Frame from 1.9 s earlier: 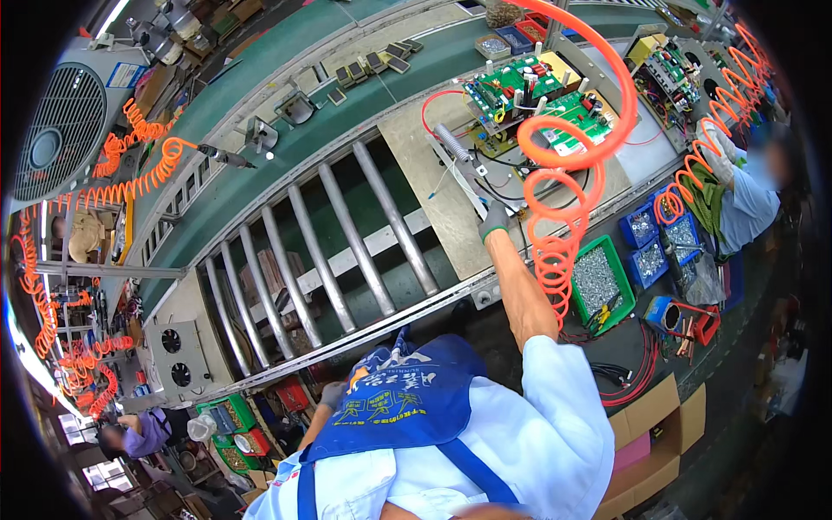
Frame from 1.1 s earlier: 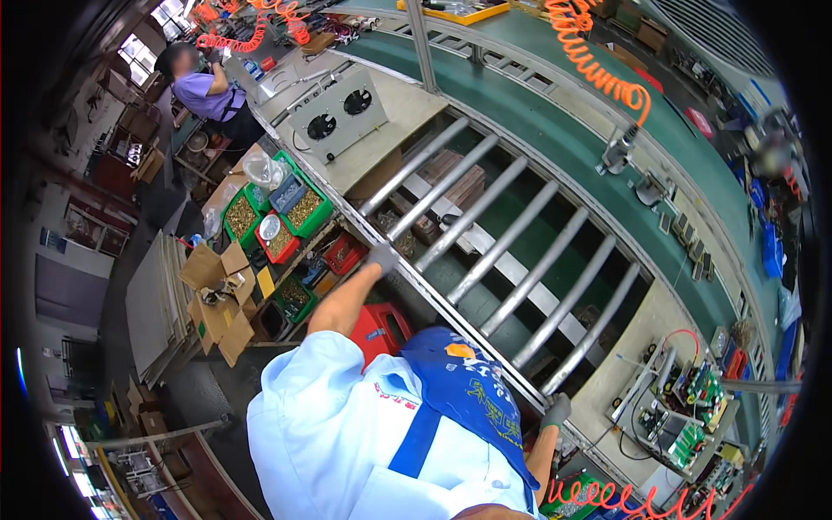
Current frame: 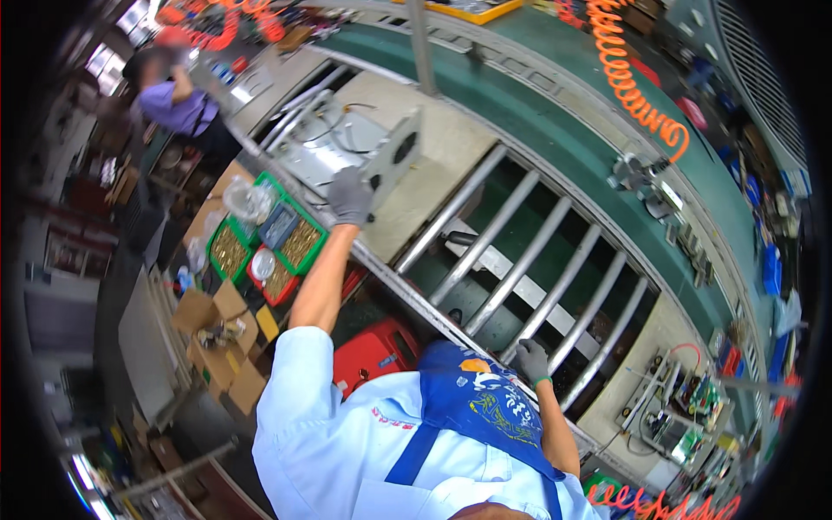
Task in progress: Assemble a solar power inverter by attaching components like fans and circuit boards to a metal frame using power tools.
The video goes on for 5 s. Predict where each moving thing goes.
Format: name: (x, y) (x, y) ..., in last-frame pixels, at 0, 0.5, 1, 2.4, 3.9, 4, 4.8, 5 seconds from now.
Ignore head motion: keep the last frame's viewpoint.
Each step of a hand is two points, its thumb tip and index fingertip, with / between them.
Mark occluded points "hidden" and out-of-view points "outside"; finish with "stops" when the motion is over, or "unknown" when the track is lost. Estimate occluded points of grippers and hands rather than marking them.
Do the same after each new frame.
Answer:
grey metal inverter chassis with two fans: (345, 153) (447, 247) (515, 310) (544, 370) (508, 375) (508, 375) (499, 370) (497, 368)
beige pallet board: (416, 169) (490, 206) (544, 265) (512, 266) stops
left hand: (363, 178)/(359, 176) (502, 314)/(502, 303) (435, 284)/(433, 274) (633, 385)/(621, 395) (577, 319)/(574, 317) (584, 309)/(583, 306) (527, 336)/(521, 333) (529, 363)/(521, 364)
right hand: (521, 348)/(523, 340) (496, 349)/(512, 328) (533, 389)/(532, 391) (604, 399)/(638, 382) (609, 382)/(596, 387) (608, 382)/(596, 387) (603, 380)/(589, 390) (601, 381)/(587, 393)

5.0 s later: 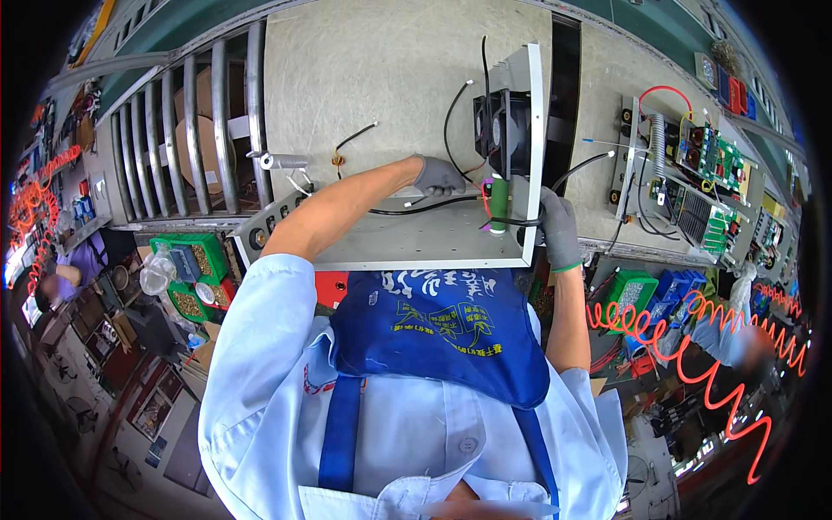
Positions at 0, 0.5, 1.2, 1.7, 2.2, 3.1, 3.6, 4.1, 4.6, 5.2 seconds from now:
grey metal inverter chassis with two fans: (410, 231) (411, 231) (415, 235) (421, 231) (413, 223) (414, 173) (425, 191) (416, 210) stops
yellow-handled screwdriver: hidden hidden hidden hidden hidden (614, 317) (614, 317) (619, 337) (566, 336) (506, 302)
left hand: (455, 193)/(448, 198) (474, 116)/(472, 108) (489, 106)/(493, 92) (497, 95)/(492, 57) (489, 121)/(486, 86) (470, 60)/(469, 57) (470, 92)/(471, 63) (329, 130)/(329, 113) (353, 193)/(344, 183) (311, 174)/(321, 171)
right hand: (542, 189)/(531, 210) (542, 188)/(530, 209) (546, 189)/(528, 194) (570, 192)/(535, 194) (539, 244)/(522, 259) (555, 290)/(555, 294) (607, 299)/(604, 312) (621, 329)/(614, 321) (562, 327)/(569, 321) (504, 301)/(511, 290)

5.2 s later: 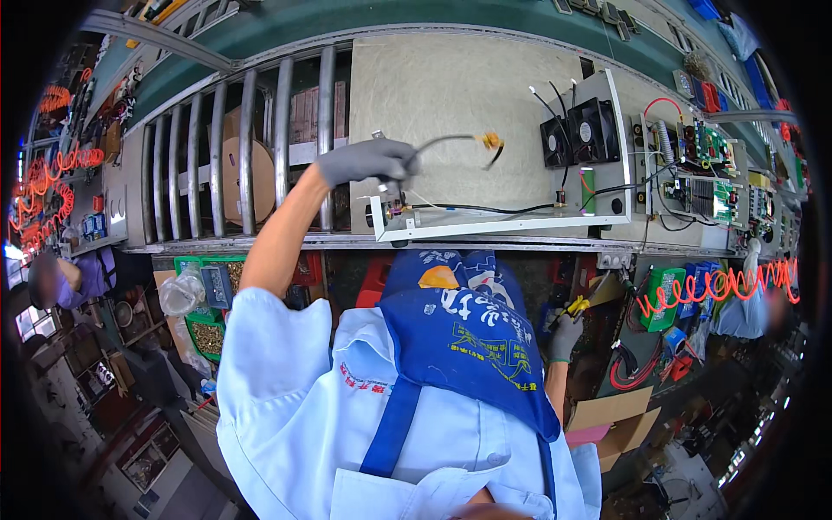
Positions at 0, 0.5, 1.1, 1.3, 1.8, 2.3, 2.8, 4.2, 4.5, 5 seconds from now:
grey metal inverter chassis with two fans: (501, 218) (501, 218) (501, 218) (501, 218) (501, 218) (501, 218) (501, 218) (493, 206) (492, 201) (480, 206)
yellow-handled screwdriver: (575, 307) (577, 283) (579, 286) (583, 288) (589, 275) (573, 261) (575, 258) (556, 250) (565, 255) (580, 261)
left hand: (401, 176)/(408, 177) (365, 151)/(374, 156) (363, 177)/(359, 172) (349, 184)/(342, 175) (466, 256)/(462, 248) (575, 220)/(571, 223) (573, 216)/(573, 215) (570, 213)/(545, 216) (575, 210)/(549, 210) (579, 212)/(554, 212)
right hand: (563, 317)/(567, 305) (561, 301)/(563, 288) (563, 299)/(564, 289) (563, 296)/(565, 290) (568, 281)/(568, 278) (561, 270)/(562, 270) (563, 267)/(566, 266) (541, 249)/(544, 251) (550, 258)/(552, 262) (563, 266)/(565, 269)

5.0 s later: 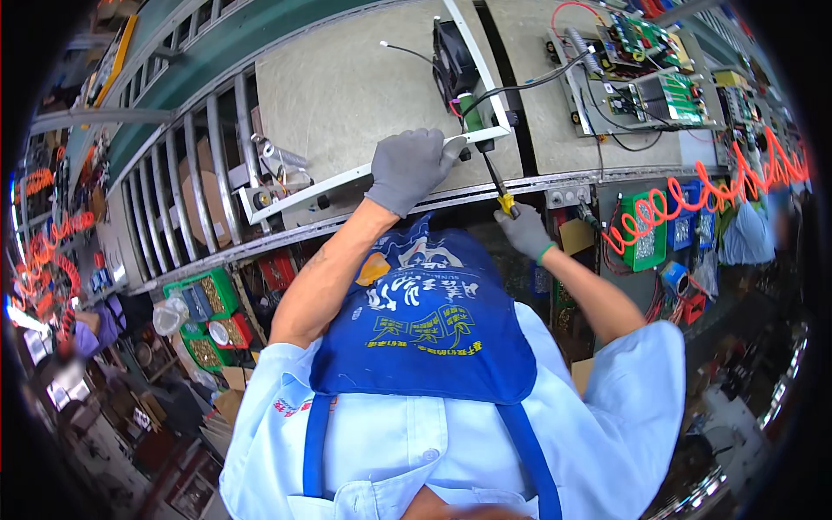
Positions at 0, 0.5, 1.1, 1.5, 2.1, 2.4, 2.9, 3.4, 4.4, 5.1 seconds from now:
grey metal inverter chassis with two fans: (370, 173) (361, 161) (364, 166) (364, 166) (364, 166) (364, 166) (364, 166) (364, 166) (368, 176) (389, 150)
yellow-handled screwdriver: (506, 201) (490, 200) (485, 194) (482, 209) (541, 259) (629, 266) hidden hidden hidden (638, 242)
left hand: (459, 145)/(430, 154) (442, 142)/(415, 147) (433, 162)/(427, 145) (462, 170)/(457, 171) (469, 182)/(464, 191) (397, 211)/(398, 218) (335, 281)/(338, 282) (312, 291)/(315, 292) (242, 197)/(265, 184) (293, 256)/(304, 261)
right hand: (496, 213)/(503, 216) (485, 208)/(491, 215) (481, 202)/(487, 198) (480, 218)/(486, 214) (535, 267)/(531, 266) (612, 256)/(609, 260) (559, 242)/(564, 244) (583, 245)/(591, 245) (511, 143)/(520, 130) (515, 254)/(522, 255)

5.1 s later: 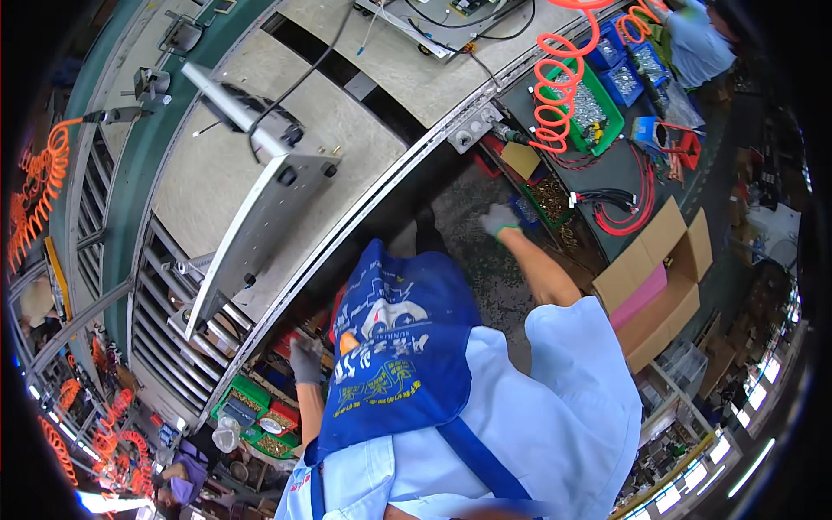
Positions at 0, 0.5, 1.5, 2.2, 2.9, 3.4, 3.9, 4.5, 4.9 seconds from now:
large yellow insulation sheet: hidden hidden (408, 283) (277, 193) hidden hidden hidden hidden hidden
small yellow insulation strip: (329, 431) (329, 431) (329, 431) (329, 431) (329, 431) (334, 425) (268, 390) (279, 267) (280, 257)
left hand: (288, 339)/(301, 335) (348, 370)/(345, 368) (378, 301)/(367, 279) (255, 217)/(262, 204) (318, 395)/(320, 393) (345, 406)/(352, 418) (303, 371)/(296, 373) (317, 360)/(312, 358) (310, 386)/(310, 384)
right hand: (481, 215)/(490, 209) (518, 170)/(529, 161) (448, 256)/(444, 242) (367, 250)/(363, 237) (308, 279)/(304, 271) (311, 319)/(309, 307) (290, 368)/(294, 353) (301, 239)/(301, 231) (296, 226)/(301, 214)

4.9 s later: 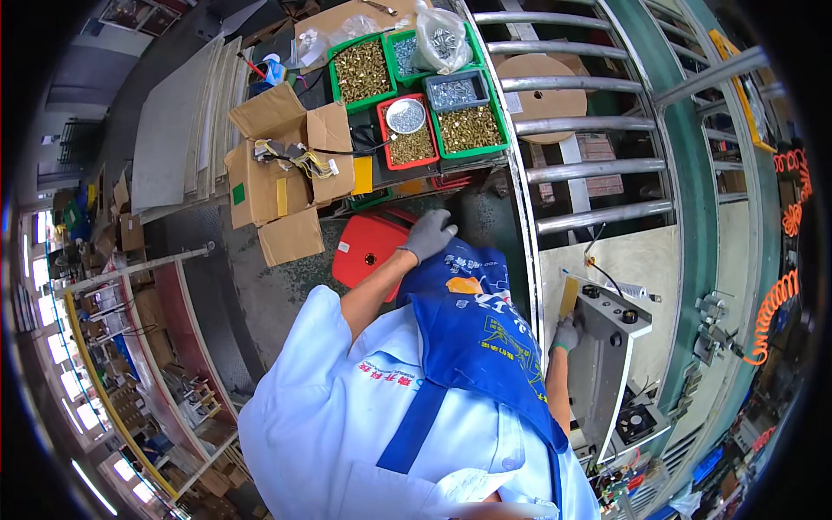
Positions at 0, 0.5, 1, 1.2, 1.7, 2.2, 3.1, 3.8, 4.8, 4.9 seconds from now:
handful of small silver fasteners: hidden hidden hidden hidden hidden (443, 99) (446, 111) (453, 160) (500, 284) (507, 302)
handful of silver screws: hidden hidden hidden hidden hidden hidden (441, 35) (473, 74) (517, 282) (534, 314)
left hand: (456, 229)/(449, 216) (416, 158)/(418, 151) (446, 119)/(453, 112) (469, 103)/(472, 106) (461, 101)/(463, 104) (442, 95)/(446, 92) (435, 101)/(447, 100) (448, 154)/(456, 147) (506, 276)/(510, 278) (515, 297)/(517, 299)
right hand: (570, 315)/(571, 317) (573, 320)/(575, 322) (559, 318)/(564, 325) (558, 287)/(561, 285) (494, 85)/(492, 78) (429, 59)/(431, 59) (445, 31)/(441, 32) (477, 68)/(468, 66) (524, 274)/(520, 272) (533, 313)/(534, 308)

